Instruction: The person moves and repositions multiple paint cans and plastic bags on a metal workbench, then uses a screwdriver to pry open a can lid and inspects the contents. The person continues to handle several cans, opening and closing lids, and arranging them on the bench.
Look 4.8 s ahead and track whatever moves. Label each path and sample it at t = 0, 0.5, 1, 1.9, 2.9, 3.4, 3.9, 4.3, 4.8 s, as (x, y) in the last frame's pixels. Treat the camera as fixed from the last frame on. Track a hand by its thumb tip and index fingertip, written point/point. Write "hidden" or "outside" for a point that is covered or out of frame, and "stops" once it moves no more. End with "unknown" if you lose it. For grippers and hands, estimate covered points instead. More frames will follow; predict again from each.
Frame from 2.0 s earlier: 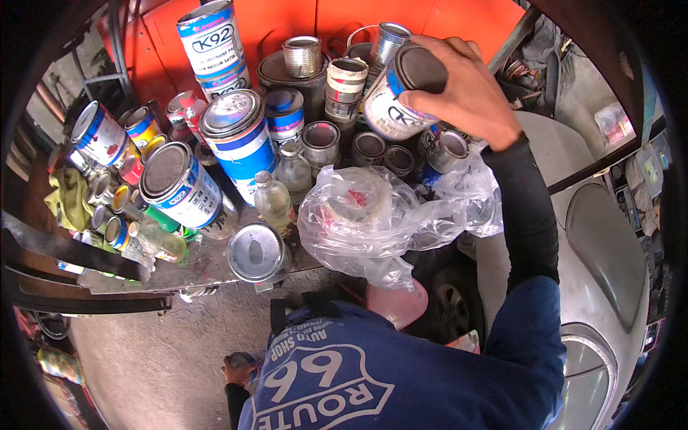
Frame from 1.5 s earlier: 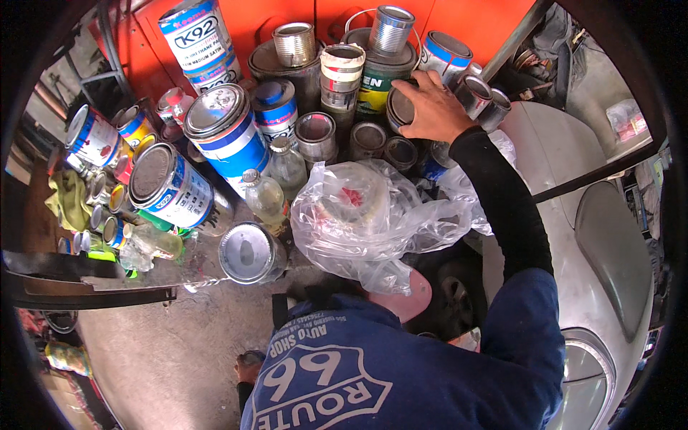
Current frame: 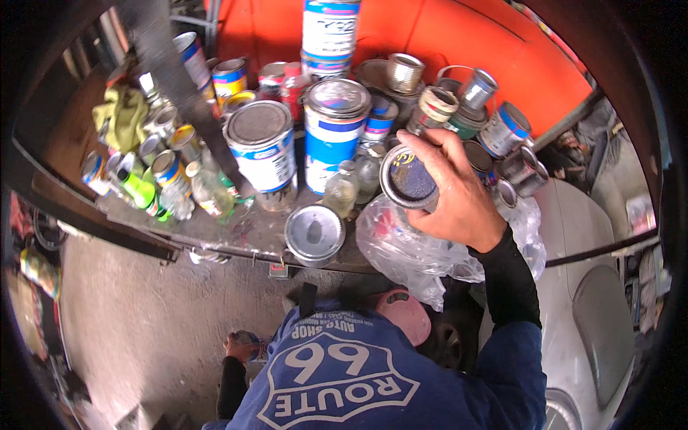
small silver paint can: (412, 180) (347, 192) (324, 213) (253, 224) (245, 225) stops
small dark lid with yellow writing: (410, 175) (342, 190) (323, 185) (250, 224) (242, 221) stops
ribbed silver paint can: (315, 235) (315, 235) (315, 235) (315, 235) (308, 234) (297, 257) (310, 233) stops
grey lid with dark blotch: (315, 232) (315, 232) (315, 232) (315, 232) (311, 231) (305, 246) (314, 229) stops
blue and white K92 paint can with silver lid: (246, 345) (259, 359) (258, 355) (259, 353) (252, 341) (256, 351) stops
left hand: (254, 345)/(246, 331) (274, 363)/(244, 352) (270, 361)/(240, 347) (271, 360)/(250, 347) (257, 344)/(231, 330) (266, 358)/(241, 341) (264, 354)/(237, 338) (265, 360)/(237, 343) (265, 355)/(234, 343)
right hand: (416, 203)/(407, 135) (361, 213)/(328, 150) (333, 225)/(316, 160) (268, 236)/(236, 201) (318, 267)/(305, 195) (317, 280)/(289, 209) (329, 260)/(295, 203) (333, 252)/(297, 203) (330, 248)/(296, 212)

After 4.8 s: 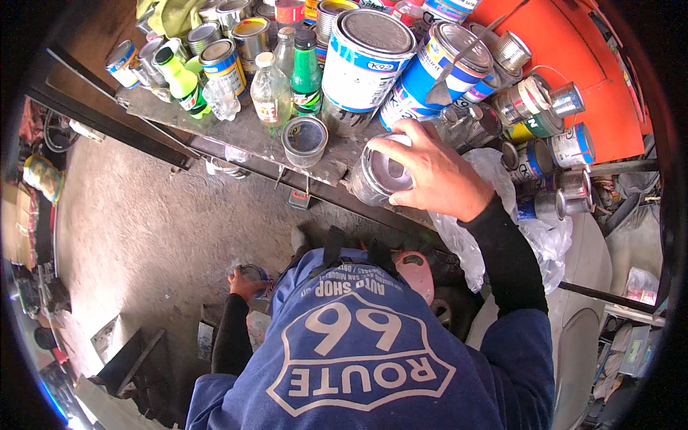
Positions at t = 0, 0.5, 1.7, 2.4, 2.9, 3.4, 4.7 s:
grey lid with dark blotch: (389, 166) (458, 165) (483, 162) (394, 164) (390, 165) stops
blue and white K92 paint can with silver lid: (254, 279) (252, 285) (247, 280) (258, 257) (255, 226) (277, 238) (347, 226)
large silver can lid: hidden hidden hidden (247, 258) (230, 234) (250, 246) (193, 242)
left hand: (266, 286)/(236, 266) (260, 296)/(236, 272) (259, 290)/(235, 267) (265, 271)/(233, 245) (260, 256)/(213, 207) (294, 293)/(243, 193) (157, 257)/(198, 188)
right hand: (399, 194)/(378, 143) (442, 207)/(480, 139) (511, 190)/(485, 128) (394, 203)/(381, 121) (390, 200)/(380, 117) (312, 276)/(277, 183) (361, 256)/(341, 158)

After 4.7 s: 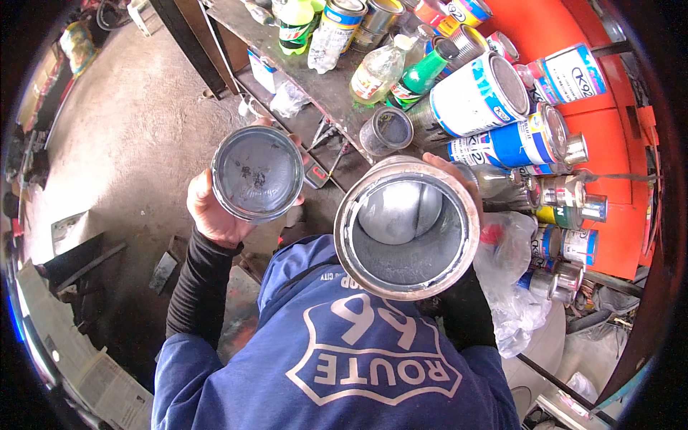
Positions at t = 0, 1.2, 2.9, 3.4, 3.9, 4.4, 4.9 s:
small silver paint can: (386, 131) (386, 131) (312, 147) (307, 169) (328, 184) (319, 185) (316, 184)
small dark lid with yellow writing: (393, 127) (393, 127) (300, 134) (294, 157) (315, 171) (307, 173) (304, 172)
ribbed silver paint can: (458, 193) (458, 193) (456, 194) (573, 239) (568, 243) stops
grey lid with dark blotch: (467, 194) (467, 194) (463, 194) (582, 236) (582, 245) stops
blue and white K92 paint can with silver lid: (407, 228) (443, 232) (386, 126) stops
large silver can lid: (257, 173) (447, 229) (402, 118) stops
clear plastic bag with red-marked contents: (503, 256) (503, 256) (503, 256) (503, 256) (495, 260) (501, 273) (489, 271)
left hand: (202, 170)/(271, 119) (366, 146)/(357, 94) (309, 167)/(293, 102) (302, 187)/(281, 123) (323, 204)/(301, 137) (313, 205)/(295, 141) (312, 205)/(291, 139)
right hand: (403, 260)/(420, 164) (452, 251)/(439, 177) (429, 197)/(501, 172) (572, 229)/(598, 242) (472, 243)/(513, 215) (501, 268)/(534, 249) (526, 191)/(542, 179)

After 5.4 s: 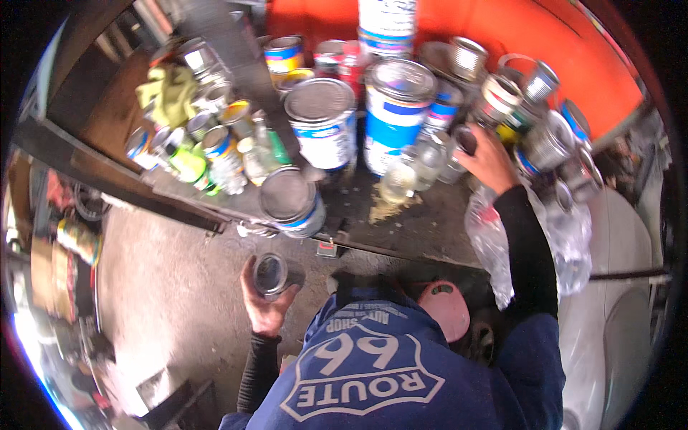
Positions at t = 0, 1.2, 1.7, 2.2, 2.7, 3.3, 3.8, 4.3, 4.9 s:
small silver paint can: (273, 275) (281, 405) outside (350, 423) (341, 406) (336, 401) stops
small dark lid with yellow writing: (269, 273) (283, 398) outside (354, 421) (346, 402) (338, 395) stops
blue and white K92 paint can with silver lid: (292, 202) (259, 262) (296, 406) (295, 421) stops
large silver can lid: (287, 193) (243, 239) (294, 413) (293, 425) stops
left hand: (295, 289)/(251, 258) (295, 389)/(269, 417) (324, 429)/outside (350, 412)/outside (350, 393)/(344, 408) (344, 385)/(333, 406) (343, 389)/(332, 405) stops
right hand: (459, 155)/(471, 123) (270, 251)/(219, 217) (316, 398)/(285, 418) (317, 408)/(291, 422) (190, 151)/(188, 141) (220, 267)/(213, 268) (322, 372)/(314, 372) (318, 375)/(314, 370) (321, 371)/(324, 358)

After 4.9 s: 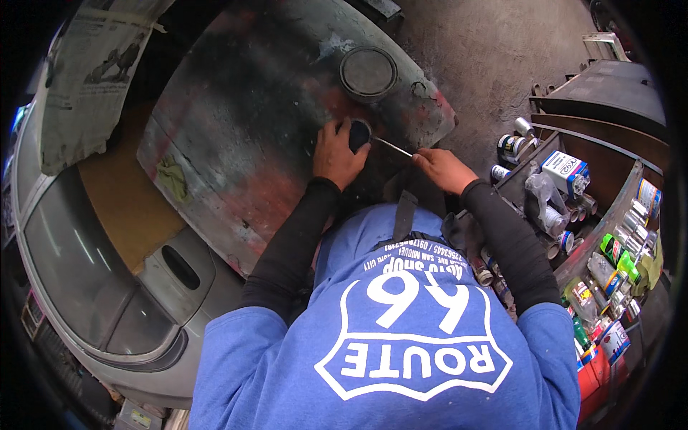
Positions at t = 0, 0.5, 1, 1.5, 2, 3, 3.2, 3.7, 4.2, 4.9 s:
small dark lid with yellow writing: (356, 134) (344, 133) (328, 129) (325, 131) (340, 155) (328, 151) (330, 152) (336, 156) (348, 163) (328, 149)
flathead screwdriver: (409, 154) (403, 156) (399, 158) (416, 159) (436, 163) stops
left hand: (365, 147)/(346, 118) (352, 141)/(334, 119) (317, 133)/(318, 130) (305, 132)/(311, 132) (312, 160)/(323, 158) (307, 159)/(312, 158) (308, 159)/(313, 158) (310, 163)/(318, 158) (322, 171)/(331, 164) (310, 160)/(314, 154)
right hand: (416, 158)/(422, 165) (410, 160)/(414, 163) (407, 165)/(407, 164) (424, 168)/(421, 169) (443, 172)/(440, 170) stops

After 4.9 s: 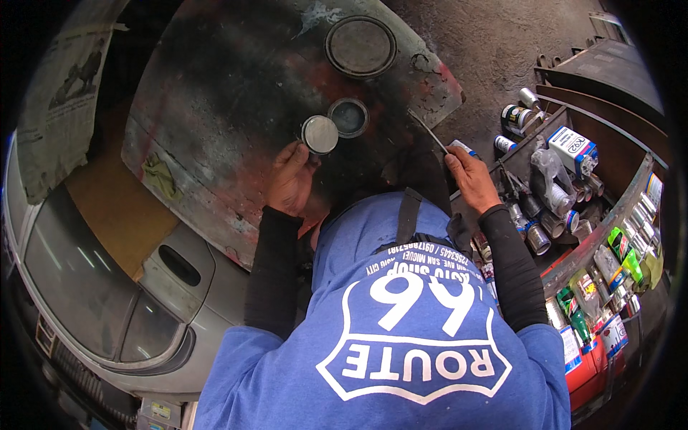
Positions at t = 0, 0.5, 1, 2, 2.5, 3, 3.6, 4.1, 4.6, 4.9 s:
small silver paint can: (347, 118) (348, 118) (346, 117) (339, 123) (326, 111) (502, 144) (510, 419) (464, 421) (460, 410) (460, 401)
small dark lid with yellow writing: (319, 134) (349, 116) (346, 113) (339, 120) (324, 109) (505, 137) (520, 418) (464, 421) (460, 408) (461, 399)
flathead screwdriver: (440, 144) (440, 146) (435, 131) (379, 143) hidden hidden (497, 298) (459, 336) stops
left hand: (299, 149)/(304, 142) (354, 141)/(349, 135) (356, 119)/(310, 99) (298, 157)/(275, 150) (332, 124)/(315, 88) (486, 161)/(523, 119) (512, 411)/(523, 422) (463, 417)/(470, 419) (464, 403)/(462, 411) (469, 392)/(458, 406)
right hand: (448, 156)/(446, 151) (448, 158)/(446, 151) (440, 151)/(441, 148) (350, 137)/(344, 124) (461, 147)/(461, 142) (489, 216)/(484, 207) (498, 304)/(491, 290) (467, 337)/(464, 325) stops

